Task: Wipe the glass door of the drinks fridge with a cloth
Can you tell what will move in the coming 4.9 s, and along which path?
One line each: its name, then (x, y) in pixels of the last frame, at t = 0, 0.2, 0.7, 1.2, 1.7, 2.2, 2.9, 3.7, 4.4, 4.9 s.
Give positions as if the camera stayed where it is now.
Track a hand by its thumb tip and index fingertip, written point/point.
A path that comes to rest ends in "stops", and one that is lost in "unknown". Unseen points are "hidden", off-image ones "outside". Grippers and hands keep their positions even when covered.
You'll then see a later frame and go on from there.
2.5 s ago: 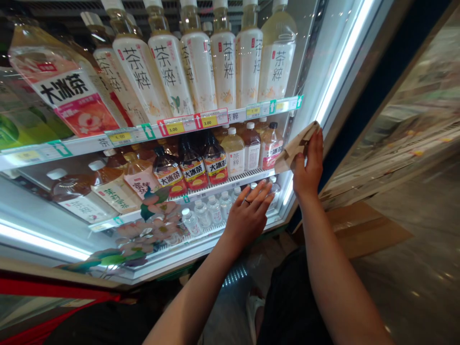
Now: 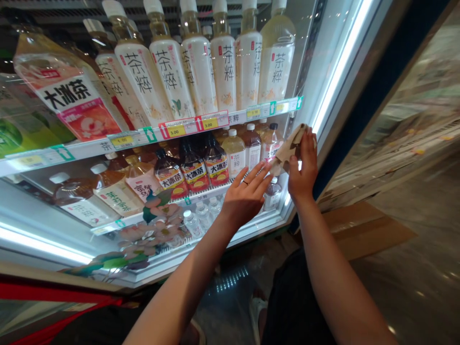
beige folded cloth: (288, 149) (298, 142) (303, 144) (306, 148) (311, 143) (320, 139) (307, 153) (301, 155) (293, 155) (287, 155)
left hand: (254, 191)/(272, 176) (254, 192)/(271, 176) (256, 194)/(271, 180) (260, 193)/(275, 179) (261, 196)/(279, 182) (268, 198)/(287, 184) (262, 202)/(282, 188) (258, 205)/(275, 189) (244, 202)/(259, 185) (240, 201)/(253, 184)
right hand: (291, 157)/(302, 130) (294, 153)/(311, 125) (304, 152)/(318, 126) (313, 151)/(324, 129) (312, 150)/(329, 126) (312, 149)/(333, 127) (300, 158)/(321, 136) (293, 162)/(315, 139) (289, 166)/(310, 141) (277, 167)/(298, 145)

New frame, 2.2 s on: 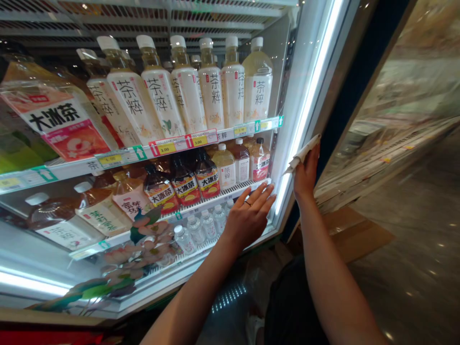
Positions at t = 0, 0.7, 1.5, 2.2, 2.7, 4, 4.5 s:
beige folded cloth: (302, 153) (291, 166) (285, 168) (279, 169) (273, 169) (270, 170) (263, 175)
left hand: (257, 211)/(274, 196) (252, 216)/(270, 201) (248, 218)/(263, 202) (235, 216)/(248, 199) (231, 215)/(242, 198) (224, 221)/(236, 202) (218, 223)/(229, 205)
right hand: (296, 162)/(312, 142) (286, 171)/(302, 151) (279, 175)/(296, 154) (276, 179)/(292, 156) (265, 180)/(282, 161) (266, 182)/(279, 160) (261, 185)/(272, 164)

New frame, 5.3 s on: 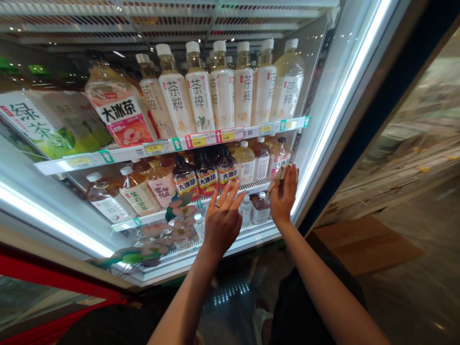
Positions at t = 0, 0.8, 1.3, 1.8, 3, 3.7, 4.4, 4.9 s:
beige folded cloth: (279, 176) (269, 180) (265, 180) (264, 182) (255, 188) (244, 191) (240, 193) (234, 194)
left hand: (234, 209)/(245, 192) (221, 220)/(239, 207) (214, 221)/(231, 208) (211, 221)/(228, 208) (199, 225)/(217, 209) (192, 227)/(209, 212) (184, 224)/(199, 207) (185, 224)/(201, 208)
right hand: (276, 185)/(289, 166) (269, 189)/(277, 170) (263, 190)/(273, 171) (259, 191)/(272, 173) (251, 196)/(260, 177) (238, 203)/(243, 185) (238, 203)/(242, 185) (230, 205)/(234, 190)

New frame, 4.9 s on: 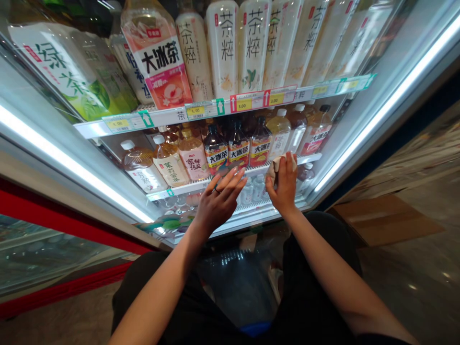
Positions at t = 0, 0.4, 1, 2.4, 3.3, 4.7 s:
beige folded cloth: (277, 166) (274, 166) (267, 172) (245, 168) (233, 168) (233, 162)
left hand: (229, 193)/(247, 178) (229, 193)/(247, 178) (221, 193)/(239, 176) (212, 193)/(228, 174) (206, 205)/(221, 184) (186, 195)/(200, 165)
right hand: (268, 177)/(282, 159) (264, 178)/(278, 160) (260, 182)/(273, 164) (248, 182)/(240, 163) (241, 182)/(230, 163) (241, 179)/(232, 158)

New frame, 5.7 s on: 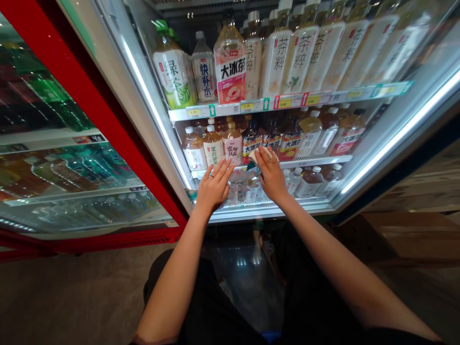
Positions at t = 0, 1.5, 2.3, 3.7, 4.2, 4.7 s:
beige folded cloth: (255, 155) (250, 158) (228, 163) hidden hidden hidden
left hand: (224, 183)/(235, 163) (211, 185)/(222, 162) (207, 186)/(218, 166) (199, 185)/(209, 162) (189, 182)/(195, 163) (176, 183)/(176, 161)
right hand: (265, 170)/(256, 149) (256, 172)/(248, 154) (240, 173)/(227, 159) (225, 176)/(208, 163) (220, 174)/(204, 163) (218, 173)/(200, 161)

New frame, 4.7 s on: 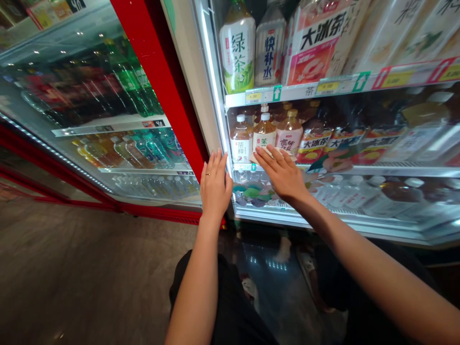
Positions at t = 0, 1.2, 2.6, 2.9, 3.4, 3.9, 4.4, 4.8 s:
beige folded cloth: hidden (228, 158) (234, 156) (229, 156) (230, 157) (220, 154) (216, 155) (219, 164)
left hand: (225, 173)/(228, 150) (217, 173)/(219, 151) (215, 174)/(218, 150) (213, 174)/(217, 152) (212, 174)/(215, 151) (207, 172)/(208, 149) (197, 172)/(196, 152) (201, 172)/(201, 153)
right hand: (270, 168)/(257, 153) (244, 168)/(228, 150) (248, 168)/(232, 149) (246, 168)/(227, 150) (245, 169)/(228, 151) (237, 162)/(218, 147) (230, 163)/(210, 147) (231, 170)/(211, 156)

